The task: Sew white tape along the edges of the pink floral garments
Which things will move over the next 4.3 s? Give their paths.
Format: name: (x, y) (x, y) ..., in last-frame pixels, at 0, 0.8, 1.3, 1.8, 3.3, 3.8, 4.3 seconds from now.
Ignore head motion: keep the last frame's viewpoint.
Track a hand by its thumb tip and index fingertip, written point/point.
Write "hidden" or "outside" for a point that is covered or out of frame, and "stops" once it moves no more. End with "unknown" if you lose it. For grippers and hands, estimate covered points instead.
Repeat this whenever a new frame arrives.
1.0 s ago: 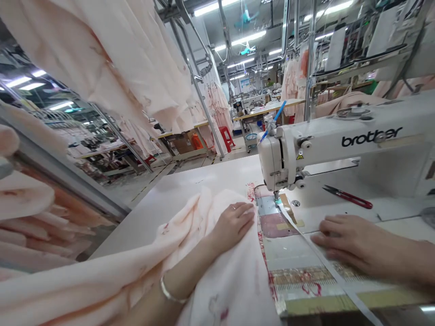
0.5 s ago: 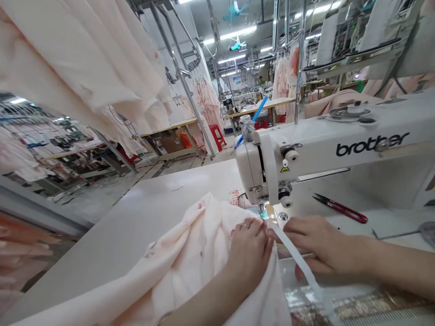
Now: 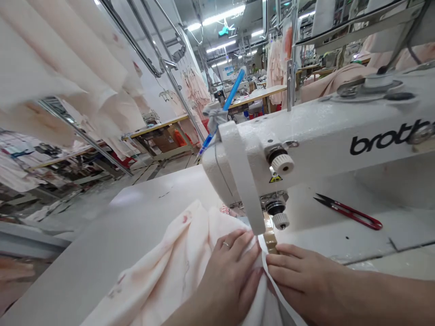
pink floral garment: (180, 270) (182, 257) (186, 258) (180, 256) (156, 280) (167, 265) (177, 251)
white tape strip: (275, 286) (270, 269) (276, 276) (275, 278) (296, 305) (275, 294) (269, 269)
left hand: (253, 267)/(264, 246) (245, 246)/(254, 233) (240, 297)/(249, 274) (235, 285)/(239, 246) unknown
right hand: (284, 301)/(269, 292) (284, 272)/(268, 278) (288, 301)/(277, 283) (287, 305)/(268, 285) (261, 248)/(263, 254) (280, 304)/(270, 300) (273, 302)/(265, 287)

